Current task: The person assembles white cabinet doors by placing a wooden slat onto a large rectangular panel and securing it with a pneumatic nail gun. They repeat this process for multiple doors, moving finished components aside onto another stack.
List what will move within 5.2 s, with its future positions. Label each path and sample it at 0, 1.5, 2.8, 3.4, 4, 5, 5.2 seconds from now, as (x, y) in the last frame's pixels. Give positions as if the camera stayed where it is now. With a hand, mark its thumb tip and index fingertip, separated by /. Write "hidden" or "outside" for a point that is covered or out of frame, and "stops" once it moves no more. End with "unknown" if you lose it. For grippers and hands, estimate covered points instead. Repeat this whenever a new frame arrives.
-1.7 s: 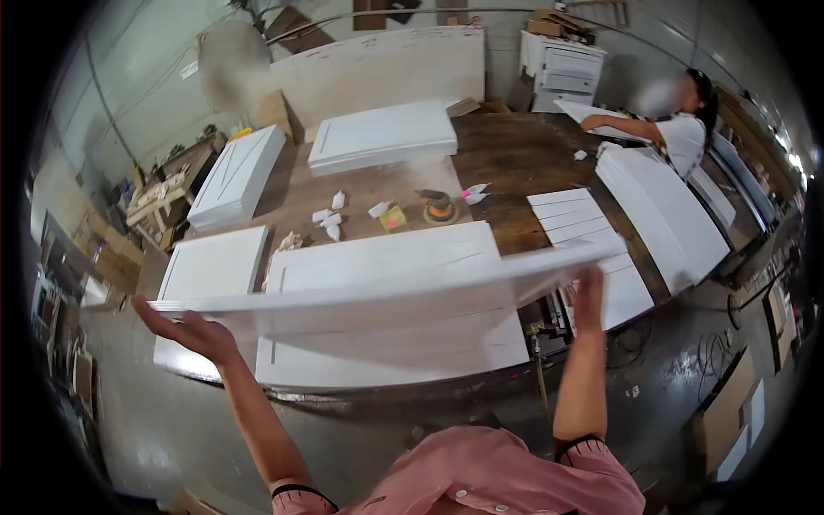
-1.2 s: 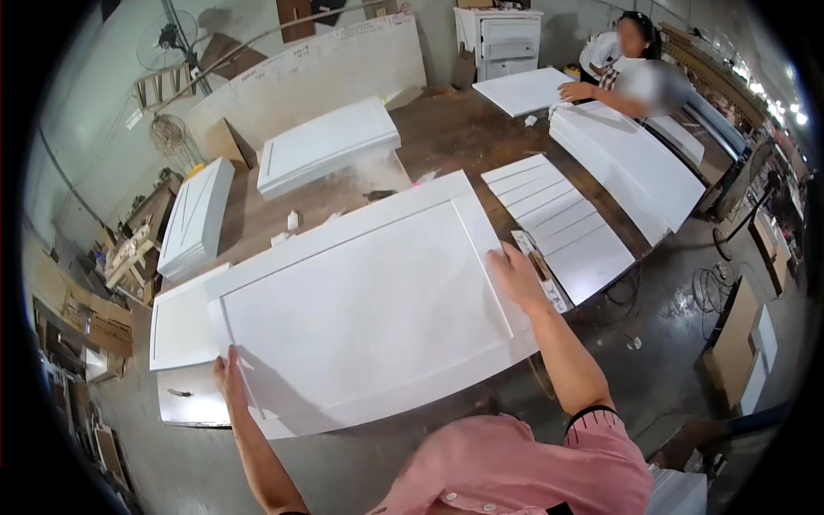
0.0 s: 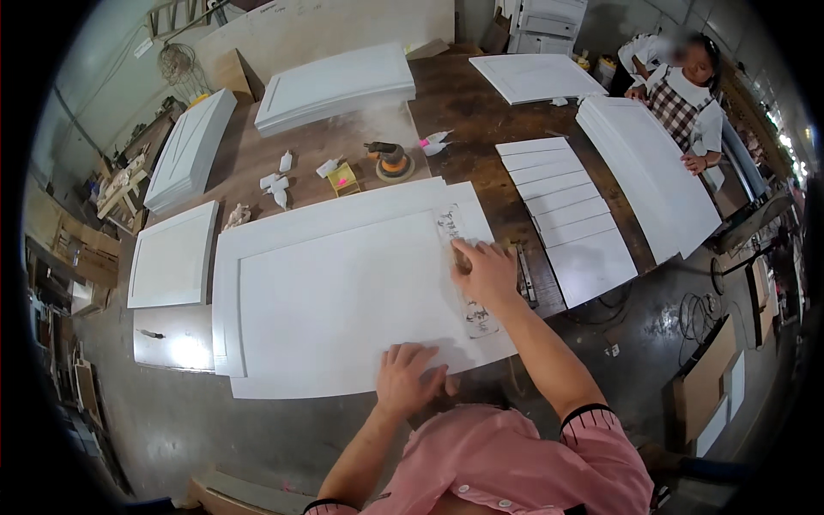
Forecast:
white wooden slat: (578, 232) (573, 232) (478, 318) (443, 307) (447, 288) (443, 284) (438, 281)
left hand: (442, 368)/(437, 349) (404, 359)/(402, 360) (491, 334)/(477, 306) (454, 308)/(425, 296) (450, 284)/(426, 278) (447, 284)/(440, 256) (441, 260)/(430, 226)
right hand: (458, 266)/(458, 242) (608, 234)/(609, 238) (502, 360)/(489, 332) (458, 273)/(459, 243) (456, 270)/(453, 248) (466, 270)/(460, 247) (467, 272)/(462, 250)

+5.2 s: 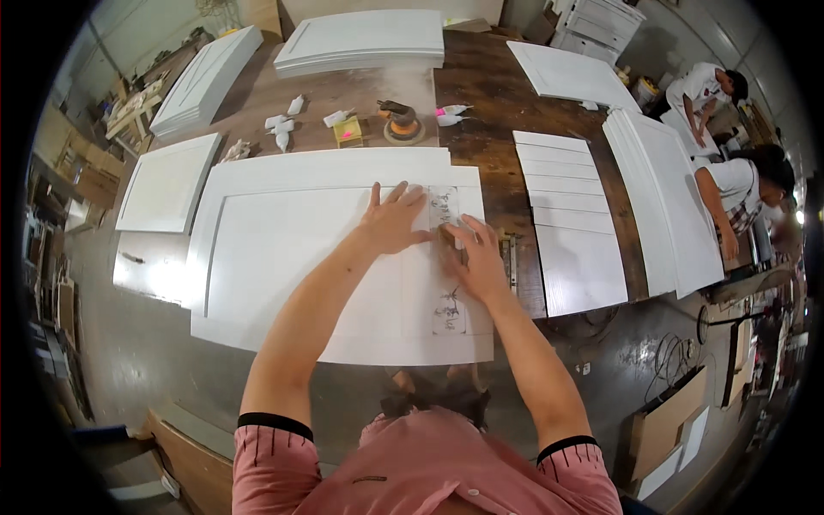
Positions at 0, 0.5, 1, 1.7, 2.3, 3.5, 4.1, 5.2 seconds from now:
white cabinet door: (335, 264) (335, 264) (335, 264) (335, 264) (335, 264) (335, 264) (335, 264) (304, 240)
spacer jig with wooden handle: (447, 255) (446, 252) (446, 252) (446, 252) (446, 252) (446, 252) (445, 254) (371, 376)
white wooden slat: (416, 255) (415, 256) (413, 258) (414, 257) (412, 258) (413, 255) (413, 255) (398, 262)
yellow and black pneumatic nail gun: (507, 260) (505, 264) (538, 244) (455, 196) (473, 234) (533, 274) (509, 269) hidden
left hand: (425, 234)/(422, 196) (414, 232)/(397, 198) (414, 242)/(404, 203) (414, 243)/(407, 200) (412, 249)/(405, 208) (405, 317)/(399, 281) (408, 317)/(390, 271) (304, 325)/(318, 290)
right hand: (449, 253)/(448, 228) (474, 258)/(484, 243) (531, 226)/(542, 208) (431, 185)/(441, 191) (463, 252)/(451, 208) (520, 266)/(532, 235) (438, 260)/(449, 230) (496, 271)/(506, 240)

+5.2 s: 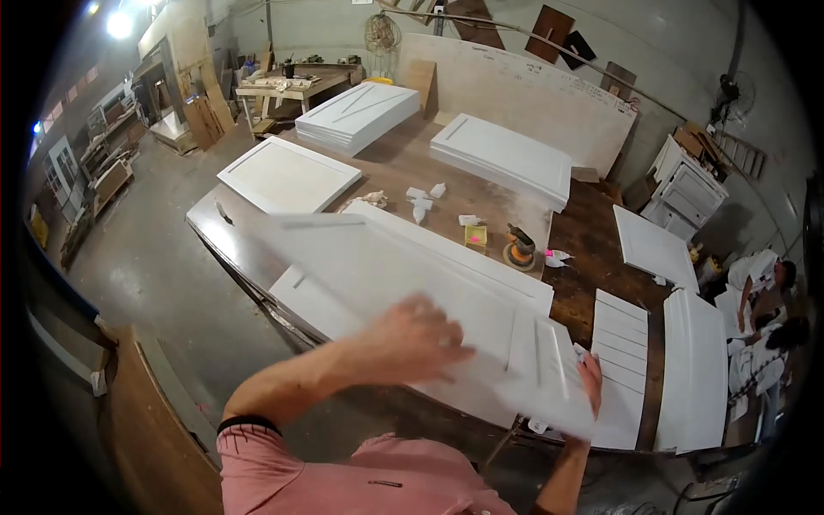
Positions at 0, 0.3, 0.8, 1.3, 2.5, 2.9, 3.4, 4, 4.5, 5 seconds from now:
white cabinet door: (431, 309) (483, 246) (433, 335) (384, 433) hidden hidden hidden hidden hidden hidden
white cabinet door: (418, 264) (418, 264) (418, 264) (418, 264) (418, 264) (418, 264) (418, 264) (418, 264) (427, 315) (430, 316)
left hand: (441, 371)/(473, 351) (474, 311)/(461, 262) (377, 409)/(338, 377) (342, 509)/(321, 491) unknown
right hand: (569, 385)/(581, 366) (623, 325)/(627, 315) (546, 424)/(550, 412) (501, 468)/(494, 456) unknown

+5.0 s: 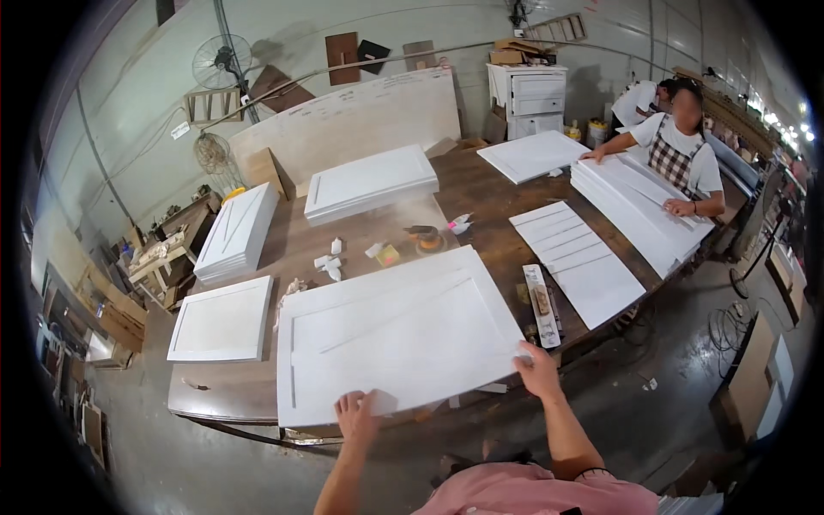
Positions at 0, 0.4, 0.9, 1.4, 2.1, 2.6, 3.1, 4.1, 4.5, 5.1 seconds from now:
white cabinet door: (397, 332) (393, 341) (381, 311) (412, 346) (402, 349) stops
spacer jig with wooden handle: (541, 304) (541, 304) (541, 304) (543, 302) (491, 333) (494, 307) stops
white wooden slat: hidden hidden (579, 260) (579, 260) (579, 260) (579, 260) (579, 260) (598, 299) (582, 309) (513, 307)
left hand: (378, 413)/(375, 394) (294, 361)/(251, 338) (253, 340)/(252, 354) (316, 362)/(304, 356) (486, 393)/(477, 362) (475, 397)/(469, 374) (494, 358)/(485, 343) (496, 358)/(486, 344) (499, 356)/(490, 346) (518, 334)/(508, 314)
right hand: (515, 362)/(521, 346) (587, 304)/(575, 280) (511, 283)/(513, 268) (539, 294)/(545, 276) (489, 330)/(489, 309) (485, 305)/(486, 289) (488, 306)/(487, 290) (586, 296)/(592, 285) (576, 311)/(584, 288) (516, 320)/(508, 286)

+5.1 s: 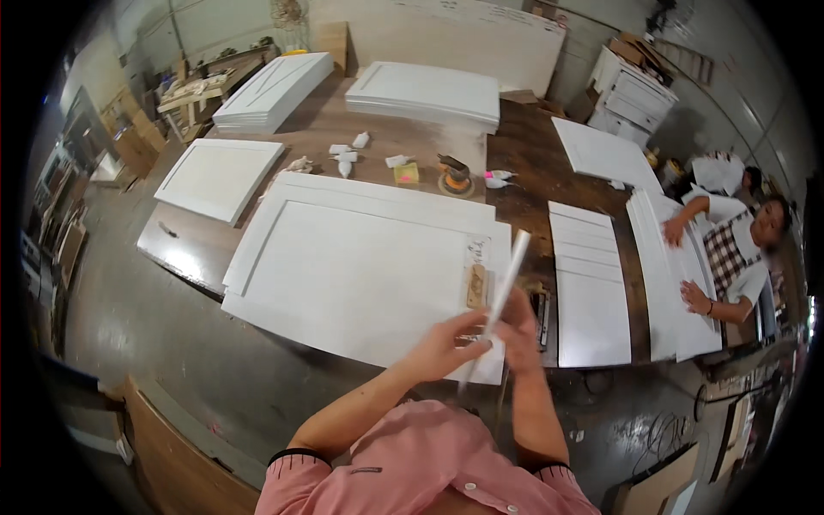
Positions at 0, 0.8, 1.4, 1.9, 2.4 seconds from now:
white wooden slat: (496, 313) (421, 314) (448, 289) stops
left hand: (484, 343)/(487, 314) (426, 331)/(413, 308) (462, 297)/(435, 271) (456, 294)/(435, 265) (453, 306)/(454, 284)
right hand: (491, 326)/(505, 282) (473, 275)/(484, 254) (468, 286)/(474, 270) stops

